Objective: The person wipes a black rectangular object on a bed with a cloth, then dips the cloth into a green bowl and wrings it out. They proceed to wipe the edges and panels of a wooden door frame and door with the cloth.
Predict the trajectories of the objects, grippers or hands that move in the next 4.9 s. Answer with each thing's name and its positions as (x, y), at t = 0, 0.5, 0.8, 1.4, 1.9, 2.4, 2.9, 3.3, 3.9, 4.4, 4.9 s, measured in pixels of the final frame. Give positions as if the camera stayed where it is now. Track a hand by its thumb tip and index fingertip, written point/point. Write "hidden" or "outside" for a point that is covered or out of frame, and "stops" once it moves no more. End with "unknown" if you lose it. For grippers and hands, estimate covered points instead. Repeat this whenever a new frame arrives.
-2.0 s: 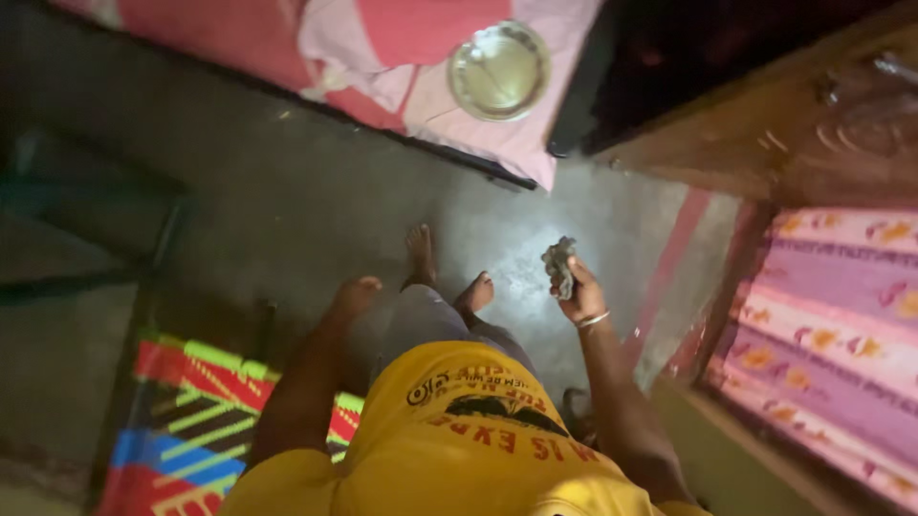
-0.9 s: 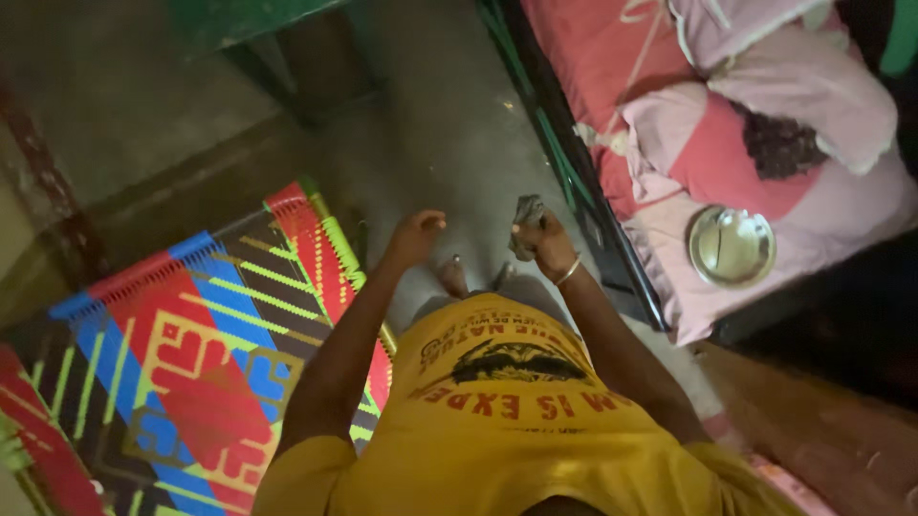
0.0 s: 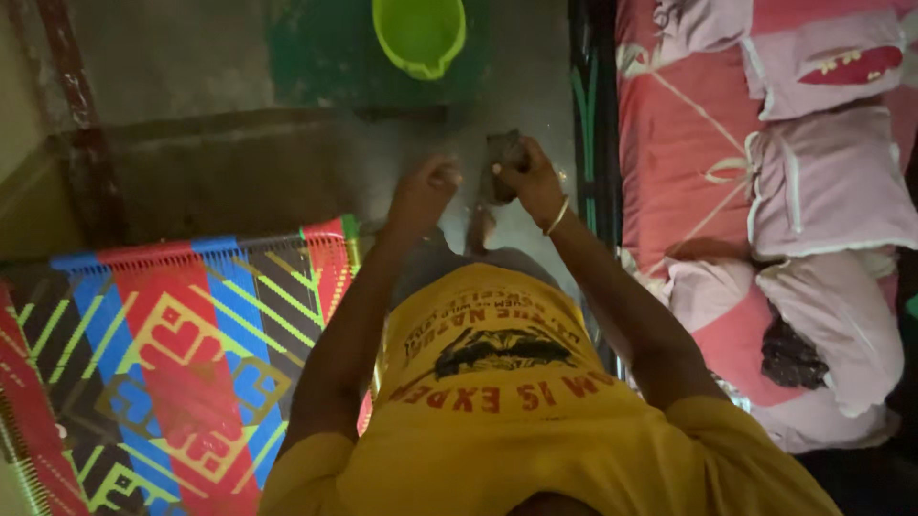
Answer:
grey cleaning cloth: (503, 162) (475, 75) (429, 13) outside (419, 20) (403, 7) (415, 22) (412, 23) outside (412, 6) (418, 4)
left hand: (462, 179)/(453, 158) (396, 84)/(401, 66) (375, 38)/(380, 21) (362, 3)/outside (370, 32)/(365, 9) (365, 17)/(363, 1) (368, 20)/(367, 8) (369, 16)/outside (400, 22)/outside (396, 25)/outside (396, 7)/outside
right hand: (499, 169)/(507, 147) (464, 76)/(480, 62) (418, 19)/outside outside (416, 40)/(414, 36) (395, 22)/(392, 6) (397, 46)/(407, 37) (409, 32)/(405, 21) (412, 10)/outside (410, 17)/outside (422, 10)/outside

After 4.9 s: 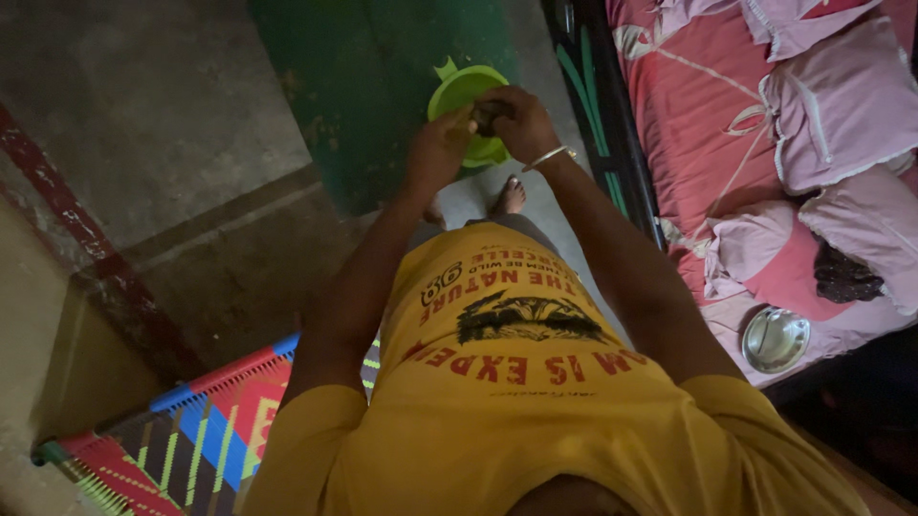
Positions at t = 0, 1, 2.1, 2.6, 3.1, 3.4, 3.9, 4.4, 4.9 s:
grey cleaning cloth: (488, 116) (478, 117) (471, 131) (462, 137) (460, 138) (460, 138) (462, 138) (476, 104) (478, 123)
left hand: (471, 128)/(469, 106) (471, 124)/(473, 107) (477, 141)/(471, 139) (471, 142)/(465, 143) (466, 143)/(461, 148) (466, 141)/(460, 148) (468, 141)/(463, 146) (466, 139)/(460, 136) (475, 149)/(472, 149)
right hand: (491, 120)/(484, 100) (478, 119)/(475, 100) (465, 96)/(479, 116) (454, 95)/(476, 116) (449, 92)/(470, 116) (450, 93)/(468, 114) (454, 92)/(467, 108) (471, 112)/(479, 95) (475, 117)/(473, 110)

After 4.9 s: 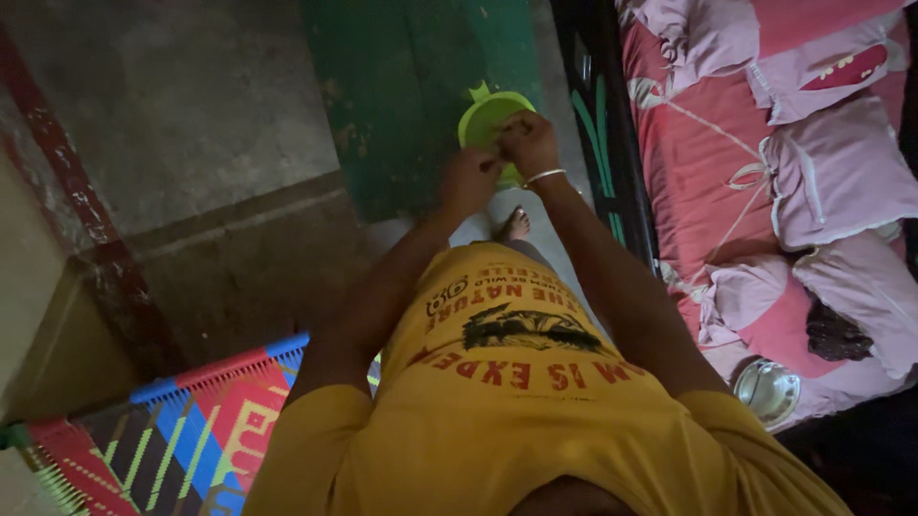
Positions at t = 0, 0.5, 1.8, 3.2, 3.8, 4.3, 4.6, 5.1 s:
grey cleaning cloth: (505, 140) (499, 161) (521, 132) (422, 100) (314, 117) (247, 178) (164, 176) outside
left hand: (500, 164)/(497, 164) (503, 169)/(498, 170) (520, 151)/(504, 136) (418, 116)/(418, 98) (300, 126)/(288, 86) (249, 189)/(238, 169) (153, 189)/(146, 168) outside
right hand: (502, 135)/(501, 129) (491, 117)/(504, 138) (518, 141)/(515, 112) (419, 117)/(417, 87) (328, 131)/(352, 100) (263, 188)/(238, 154) (173, 197)/(157, 158) outside

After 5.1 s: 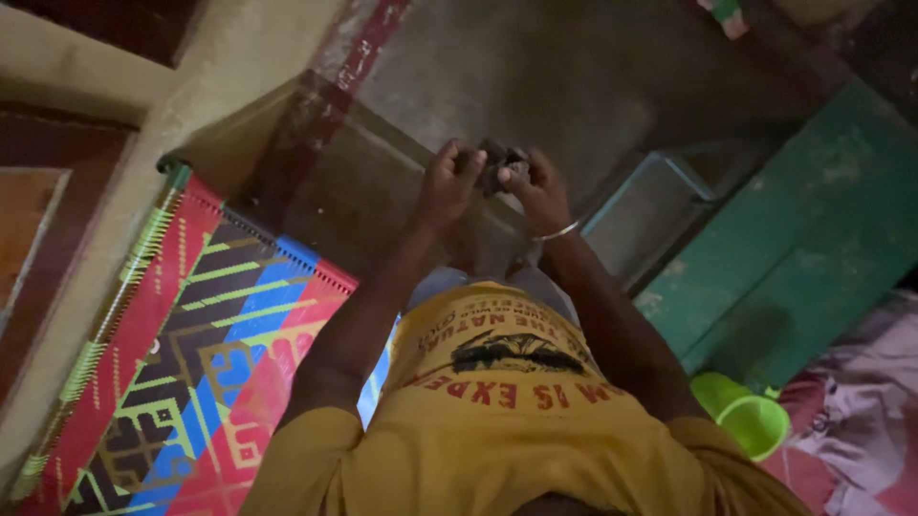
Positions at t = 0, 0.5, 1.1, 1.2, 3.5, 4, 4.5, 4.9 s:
grey cleaning cloth: (496, 166) (398, 120) outside outside hidden outside hidden hidden
left hand: (482, 156)/(476, 162) (366, 90)/(371, 106) outside outside unknown
right hand: (502, 176)/(505, 166) (420, 122)/(420, 123) outside outside outside outside outside outside

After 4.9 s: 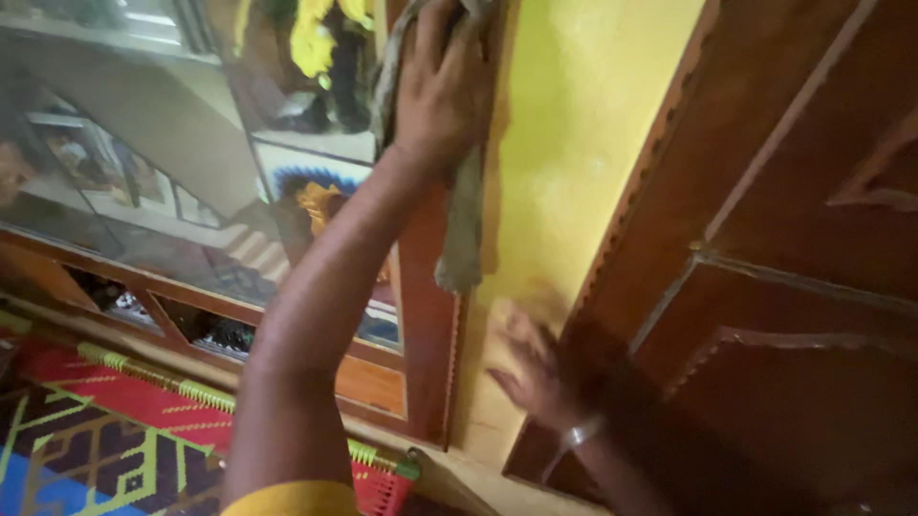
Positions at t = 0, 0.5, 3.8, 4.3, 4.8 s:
grey cleaning cloth: (448, 107) (456, 38) hidden hidden hidden
left hand: (483, 49)/(475, 13) (453, 33)/outside unknown
right hand: (485, 365)/(499, 315) (479, 66)/(466, 20) outside/(576, 9) (519, 33)/(557, 44) (508, 74)/(493, 29)

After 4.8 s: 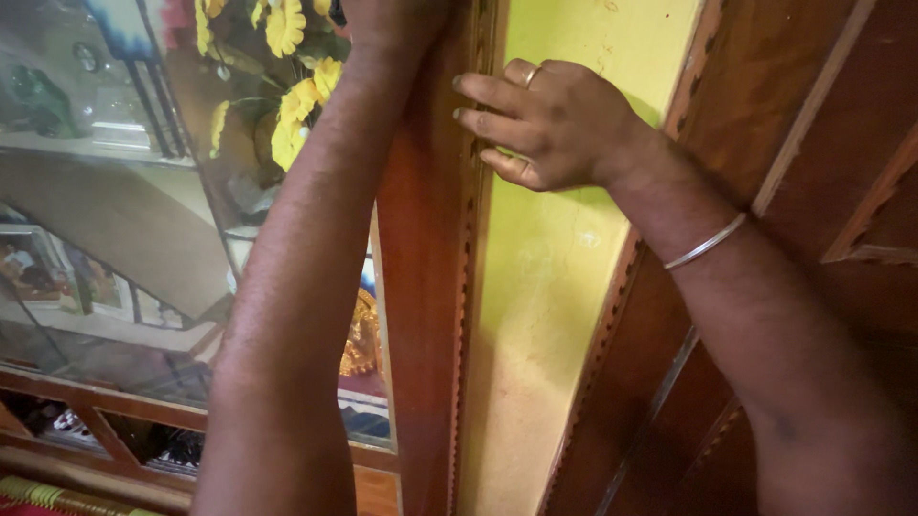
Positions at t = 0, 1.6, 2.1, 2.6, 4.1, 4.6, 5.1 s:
grey cleaning cloth: hidden hidden hidden hidden (434, 422) (429, 499) outside
right hand: (488, 158)/(471, 118) (476, 153)/(467, 122) (482, 151)/(461, 115) (466, 261)/(486, 262) (452, 508)/(451, 477) outside outside/(504, 504)

